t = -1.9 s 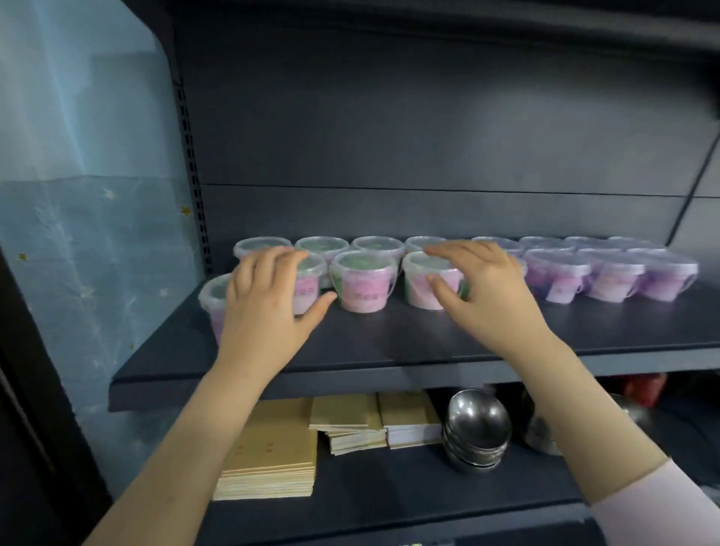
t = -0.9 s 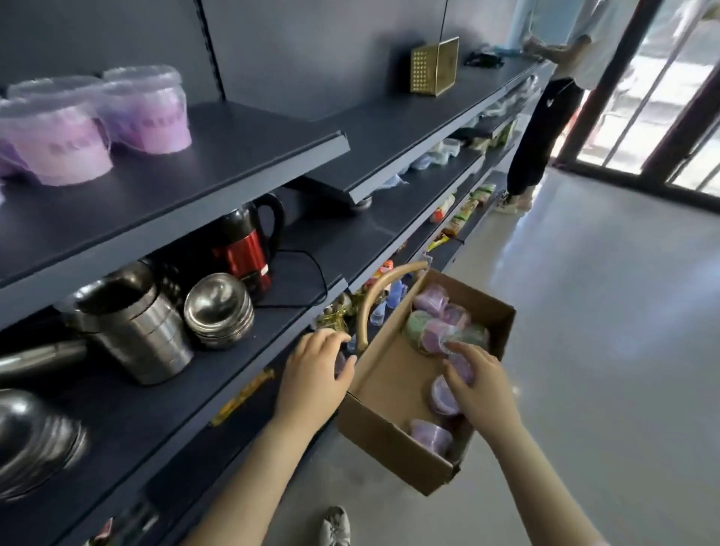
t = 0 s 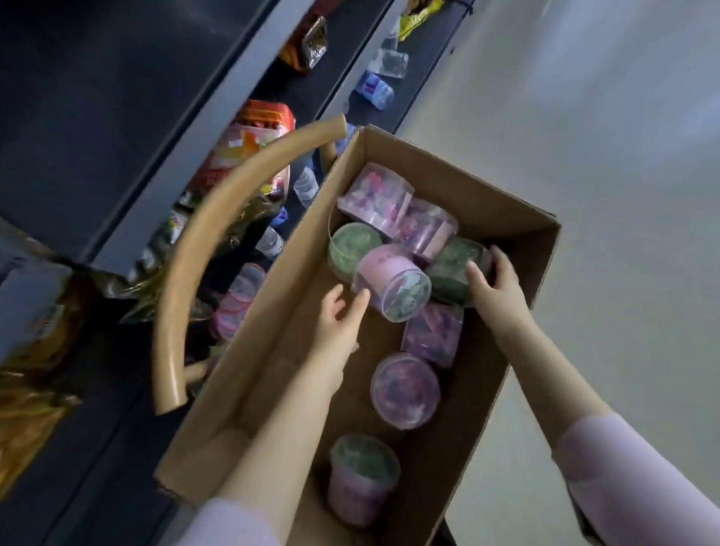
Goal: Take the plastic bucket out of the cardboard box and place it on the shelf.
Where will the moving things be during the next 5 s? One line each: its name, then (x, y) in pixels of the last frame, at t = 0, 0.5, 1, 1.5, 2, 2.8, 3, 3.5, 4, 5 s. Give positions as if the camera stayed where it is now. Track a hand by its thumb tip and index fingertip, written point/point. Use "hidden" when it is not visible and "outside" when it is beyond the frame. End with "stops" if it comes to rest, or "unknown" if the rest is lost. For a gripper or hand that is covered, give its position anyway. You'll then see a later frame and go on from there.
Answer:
clear bucket of pink and blue pods: (391, 283) (376, 302) (346, 364) (334, 436) (340, 398) hidden hidden hidden hidden hidden
clear bucket of green pods: (456, 270) (447, 279) (450, 291) (449, 295) (440, 303) hidden hidden hidden hidden hidden
left hand: (363, 289)/(344, 284) (375, 285)/(346, 287) (334, 361)/(314, 355) (316, 445)/(303, 417) (321, 402)/(299, 386) unknown
right hand: (467, 261)/(489, 244) (438, 276)/(480, 249) (453, 272)/(475, 257) (432, 297)/(461, 263) (424, 296)/(447, 264) unknown

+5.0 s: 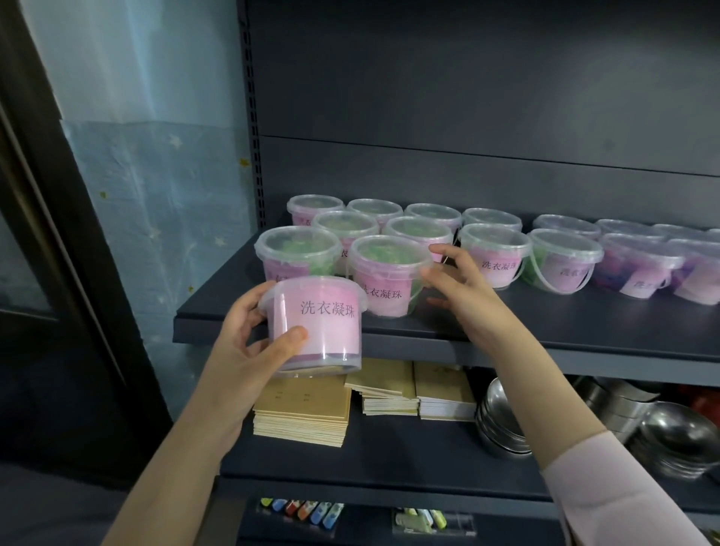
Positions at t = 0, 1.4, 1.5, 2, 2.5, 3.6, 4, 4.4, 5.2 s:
clear bucket of pink and blue pods: (316, 324) outside outside outside (674, 298) (663, 296) stops
clear bucket of green pods: (388, 275) (359, 273) stops
left hand: (305, 336)/(277, 283) (711, 338)/(653, 278) outside/(684, 284) (623, 275)/(610, 251) (603, 249)/(595, 243) outside outside outside outside
right hand: (417, 268)/(425, 248) outside outside outside outside/(706, 275) outside outside outside outside

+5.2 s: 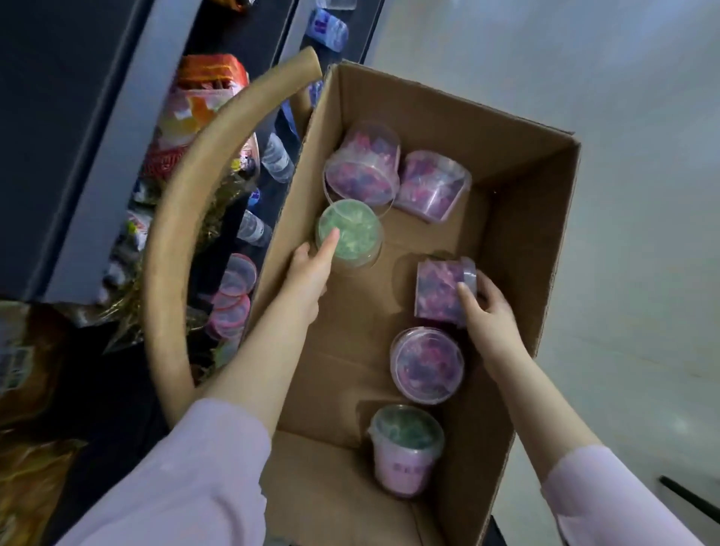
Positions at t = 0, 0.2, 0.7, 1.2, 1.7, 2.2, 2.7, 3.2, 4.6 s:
clear bucket of green pods: (349, 232) (350, 232) (352, 271) (298, 430) hidden hidden hidden hidden hidden
clear bucket of pink and blue pods: (444, 290) (438, 283) (439, 290) (457, 364) hidden hidden hidden hidden hidden
left hand: (335, 227)/(310, 241) (343, 222)/(322, 234) (334, 266)/(331, 273) (251, 465)/(257, 403) unknown
right hand: (459, 281)/(469, 267) (445, 280)/(456, 258) (454, 284)/(453, 279) (505, 375)/(486, 336) unknown

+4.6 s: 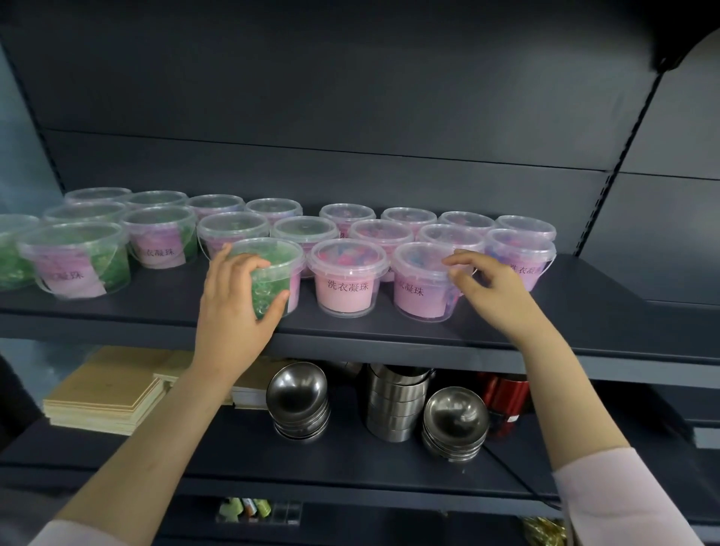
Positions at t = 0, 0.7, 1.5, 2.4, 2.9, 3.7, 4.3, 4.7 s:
clear bucket of green pods: (268, 277) (260, 279) (178, 270) (164, 261) stops
left hand: (283, 294)/(261, 265) (264, 299)/(249, 266) (70, 256)/(87, 240) (161, 253)/(177, 232) outside outside outside outside
right hand: (454, 273)/(442, 265) (419, 261)/(417, 247) (147, 276)/(145, 250) (277, 277)/(294, 249) outside outside outside outside

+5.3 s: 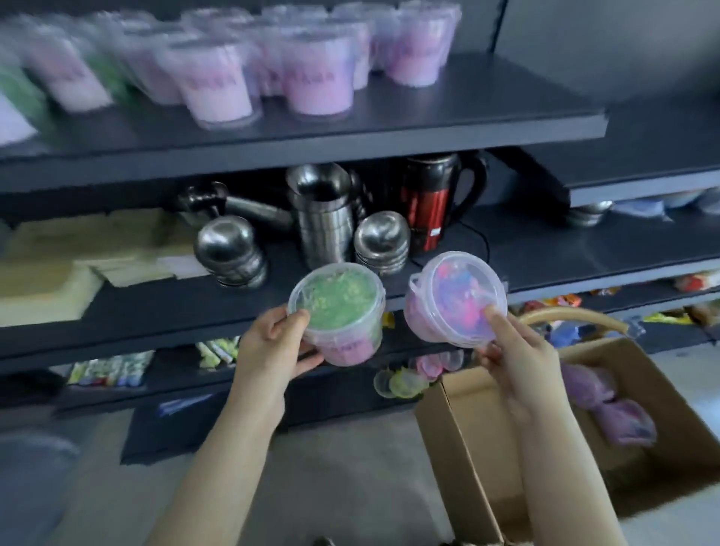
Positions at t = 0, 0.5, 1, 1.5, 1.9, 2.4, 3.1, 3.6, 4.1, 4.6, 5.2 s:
clear bucket of green pods: (340, 313) (146, 139) (101, 106) (113, 89) (100, 91) stops
clear bucket of pink and blue pods: (454, 301) (343, 83) (262, 98) (246, 106) (310, 98) (411, 85) (399, 73) stops
left hand: (300, 310)/(302, 306) (67, 137)/(73, 140) outside (62, 62)/(72, 53) (120, 76)/(125, 45) (300, 64)/(308, 34) (315, 71)/(313, 54) (319, 61)/(320, 36) (318, 156)/(336, 131) (471, 398)/(486, 396) (578, 405)/(581, 405)
right hand: (487, 307)/(479, 313) (387, 69)/(386, 82) (293, 71)/(299, 81) (263, 71)/(278, 89) (339, 69)/(344, 95) (443, 46)/(452, 77) (417, 27)/(420, 31) (409, 38)/(413, 18) (498, 166)/(495, 152) (656, 545)/(644, 525) outside/(711, 498)

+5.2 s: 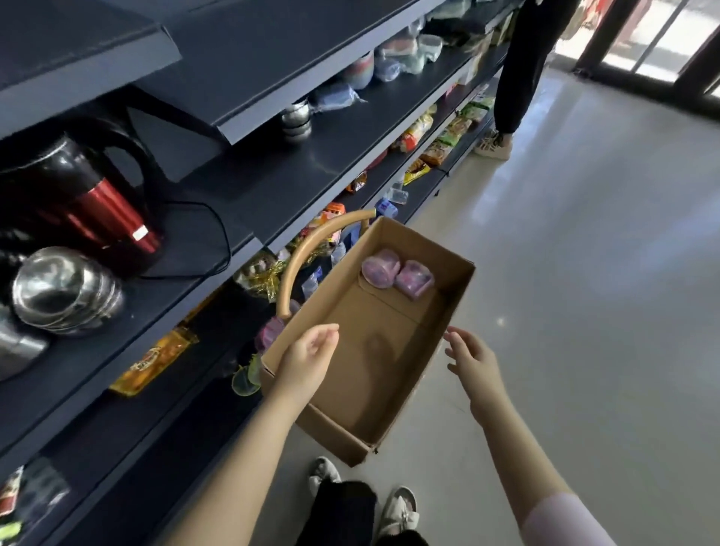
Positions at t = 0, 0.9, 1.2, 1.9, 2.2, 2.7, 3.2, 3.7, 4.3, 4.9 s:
clear bucket of pink and blue pods: (380, 268) (380, 268) (385, 269) (362, 334) (360, 337) (361, 334) (325, 324) (64, 379) outside outside
clear bucket of pink and blue pods: (414, 278) (414, 278) (416, 280) (402, 289) (391, 284) (385, 282) (385, 286) (221, 280) outside outside
left hand: (333, 331)/(340, 325) (377, 273)/(372, 260) (377, 267)/(376, 254) (358, 315)/(348, 314) (355, 319)/(346, 326) (356, 321)/(350, 326) (313, 324)/(312, 327) outside outside outside
right hand: (451, 330)/(444, 325) (429, 273)/(434, 274) (433, 274)/(430, 279) (410, 286)/(423, 281) (395, 281)/(406, 271) (389, 274)/(394, 277) (397, 278)/(398, 270) (242, 257)/(230, 232) outside outside

